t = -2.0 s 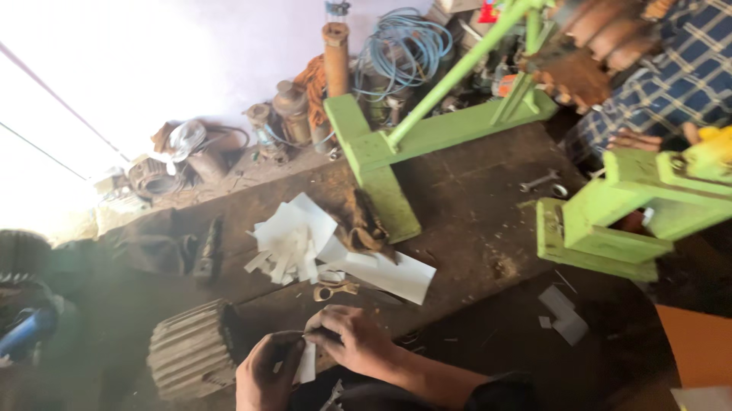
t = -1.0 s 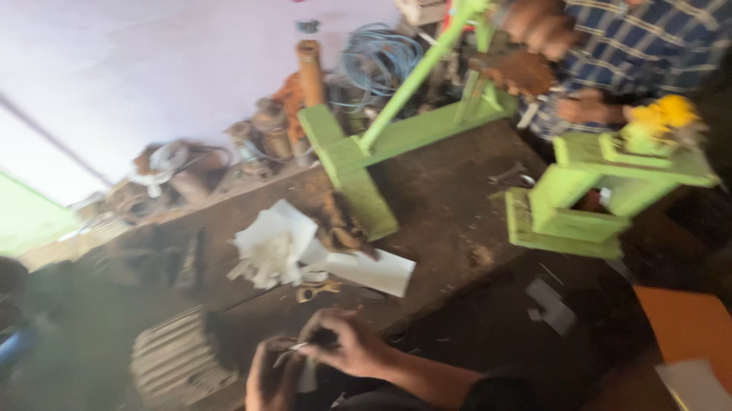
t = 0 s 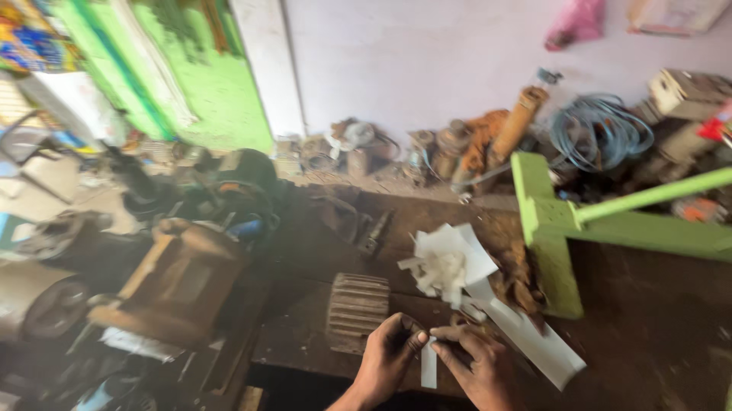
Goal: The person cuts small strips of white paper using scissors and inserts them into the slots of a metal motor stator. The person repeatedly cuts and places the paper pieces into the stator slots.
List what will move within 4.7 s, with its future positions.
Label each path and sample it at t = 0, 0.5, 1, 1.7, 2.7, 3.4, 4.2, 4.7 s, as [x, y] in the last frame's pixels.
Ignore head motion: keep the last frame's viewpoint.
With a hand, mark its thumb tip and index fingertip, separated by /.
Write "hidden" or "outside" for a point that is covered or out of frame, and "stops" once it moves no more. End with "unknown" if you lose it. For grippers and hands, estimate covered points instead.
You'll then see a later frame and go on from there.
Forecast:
brass-handled scissors: [486, 329] [486, 329] [486, 329] [486, 329] [486, 329] [486, 329] [474, 356] [473, 359]
small white paper strip: [429, 363] [453, 380] [434, 364] [440, 355] [434, 370] [468, 395] [447, 353] [448, 353]
left hand: [426, 335]/[419, 340] [445, 356]/[444, 356] [423, 338]/[425, 339] [441, 361]/[436, 338] [433, 363]/[436, 355] [471, 379]/[465, 372] [461, 389]/[461, 364] [460, 392]/[464, 364]
right hand: [433, 347]/[437, 330] [675, 353]/[644, 284] [471, 282]/[475, 256] [460, 353]/[467, 352] [454, 368]/[463, 367] [478, 388]/[484, 382] [477, 356]/[480, 348] [475, 359]/[476, 356]

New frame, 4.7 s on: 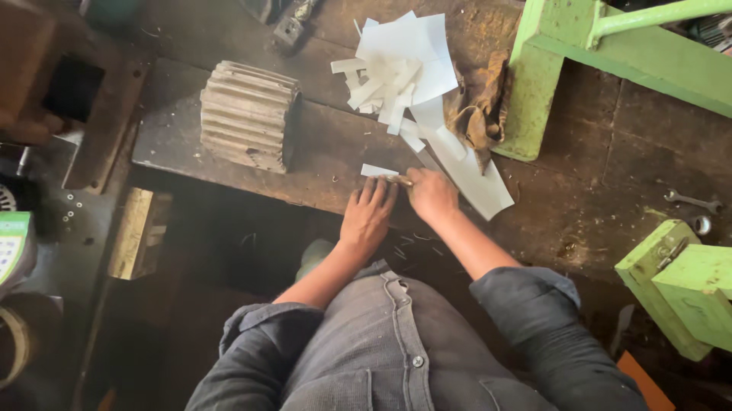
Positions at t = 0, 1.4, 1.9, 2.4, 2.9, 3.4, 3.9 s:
ribbed metal motor stator: [249, 116] [249, 116] [249, 116] [249, 116] [249, 116] [249, 116] [240, 97]
brass-handled scissors: [406, 182] [451, 175] [402, 182] [406, 182] [416, 173] [427, 177] [427, 177]
small white paper strip: [379, 172] [412, 181] [382, 172] [381, 172] [362, 177] [336, 184] [366, 167]
left hand: [382, 211]/[393, 185] [409, 172]/[406, 159] [389, 212]/[395, 181] [390, 208]/[396, 181] [378, 182]/[389, 165] [326, 180]/[324, 171] [209, 111]/[217, 94]
right hand: [408, 182]/[411, 179] [425, 176]/[432, 167] [411, 181]/[414, 173] [413, 176]/[409, 166] [410, 180]/[423, 158] [340, 192]/[337, 173] [361, 170]/[369, 164]

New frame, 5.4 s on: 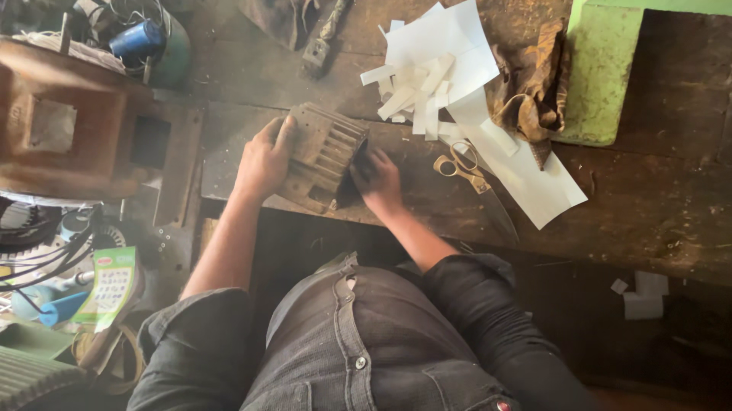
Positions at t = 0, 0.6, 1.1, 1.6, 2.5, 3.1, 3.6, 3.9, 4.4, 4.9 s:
ribbed metal motor stator: [321, 158] [323, 156] [322, 155] [321, 154] [352, 159] [344, 161] [318, 151] [326, 144] [315, 143] [320, 150]
small white paper strip: hidden hidden hidden hidden hidden hidden hidden hidden [442, 123] [452, 187]
left hand: [291, 120]/[286, 118] [291, 118]/[286, 118] [292, 117]/[285, 116] [290, 118]/[297, 118] [313, 163]/[315, 152] [328, 160]/[326, 154] [297, 173]/[294, 158] [386, 190]/[388, 166] [367, 168]/[362, 151] [437, 212]/[435, 197]
right hand: [352, 165]/[354, 156] [354, 169]/[361, 154] [356, 168]/[357, 158] [355, 162]/[362, 150] [420, 147]/[411, 144] [387, 168]/[381, 165] [437, 126]/[460, 114] [434, 105]/[451, 88] [456, 117]/[459, 94] [466, 190]/[467, 174]

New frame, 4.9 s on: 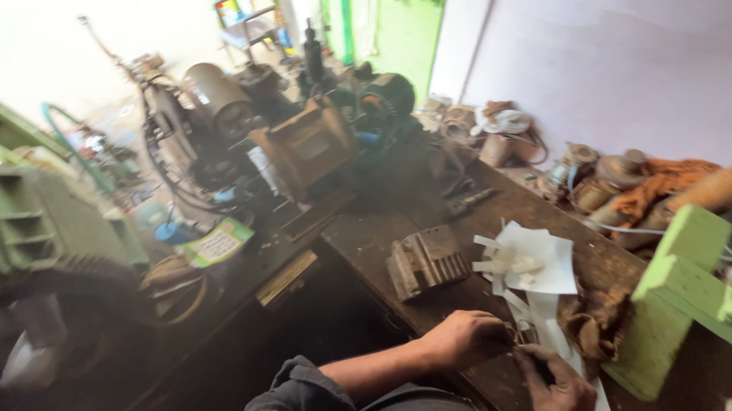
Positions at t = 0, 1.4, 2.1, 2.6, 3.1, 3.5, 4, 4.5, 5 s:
brass-handled scissors: [526, 336] [526, 336] [526, 336] [526, 336] [526, 336] [529, 355] [522, 348] [516, 345] [509, 351]
small white paper strip: [517, 346] [480, 338] [476, 347] [474, 357] [483, 375] [489, 339] [489, 339] [489, 336] [490, 331]
left hand: [504, 352]/[507, 341] [468, 335]/[481, 313] [477, 336]/[482, 326] [486, 345]/[489, 339] [490, 363]/[486, 353] [488, 369]/[500, 358] [481, 371]/[500, 351] [483, 372]/[501, 349] [483, 365]/[499, 349]
right hand: [521, 359]/[527, 348] [493, 355]/[499, 350] [492, 359]/[500, 354] [498, 359]/[503, 356] [499, 378]/[503, 380] [526, 363]/[544, 354] [514, 348]/[519, 341] [515, 351]/[521, 348] [513, 353]/[515, 347]

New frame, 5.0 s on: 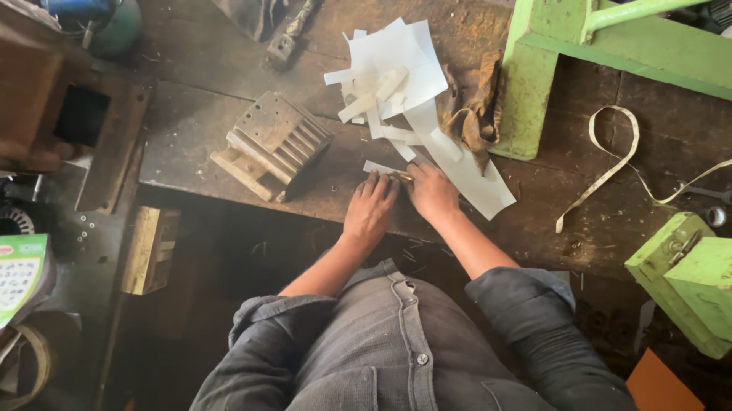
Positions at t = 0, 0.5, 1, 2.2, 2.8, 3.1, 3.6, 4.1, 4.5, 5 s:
brass-handled scissors: [404, 177] [428, 176] [459, 195] [405, 176] [422, 180] stops
small white paper strip: [380, 169] [403, 183] [419, 195] [383, 177] [366, 202] [326, 195] [317, 188] [308, 182] hidden hidden
left hand: [386, 204]/[394, 181] [394, 204]/[407, 188] [417, 190]/[415, 186] [390, 211]/[398, 191] [352, 204]/[354, 192] [303, 214]/[299, 203] [252, 227]/[253, 222] [227, 212]/[225, 205] [206, 161]/[204, 157] [248, 143]/[253, 137]
right hand: [408, 176]/[409, 169] [414, 176]/[415, 173] [423, 190]/[423, 186] [413, 177]/[416, 170] [365, 213]/[364, 191] [323, 200]/[325, 186] [303, 178]/[307, 172] [303, 184]/[309, 176] stops

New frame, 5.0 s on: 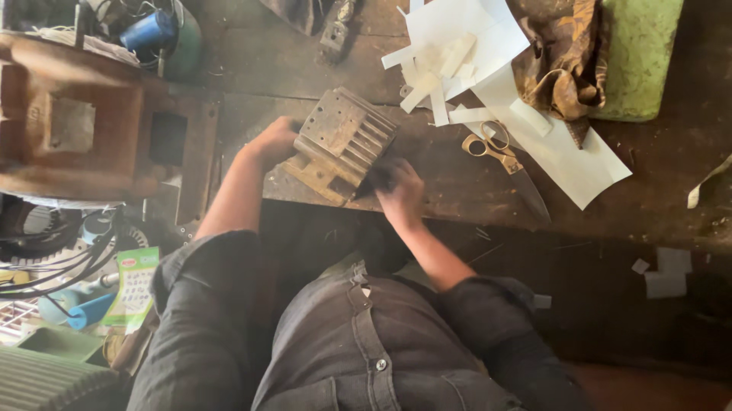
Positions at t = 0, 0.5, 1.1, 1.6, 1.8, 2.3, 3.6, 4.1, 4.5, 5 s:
small white paper strip: hidden hidden hidden [461, 168] [469, 195] [498, 218] [472, 238] [476, 239] [481, 231] [463, 157]
left hand: [315, 140]/[318, 132] [323, 144]/[327, 133] [264, 100]/[271, 99] [448, 173]/[453, 155] [463, 187]/[468, 172] [498, 208]/[497, 195] [467, 222]/[473, 213] [476, 234]/[479, 222] [481, 230]/[478, 219] [469, 193]/[478, 170]
right hand: [373, 175]/[376, 169] [377, 187]/[371, 173] [455, 113]/[453, 104] [474, 165]/[479, 151] [481, 196]/[486, 184] [513, 208]/[523, 202] [489, 247]/[496, 242] [489, 239]/[500, 235] [497, 235]/[505, 232] [504, 158]/[516, 136]

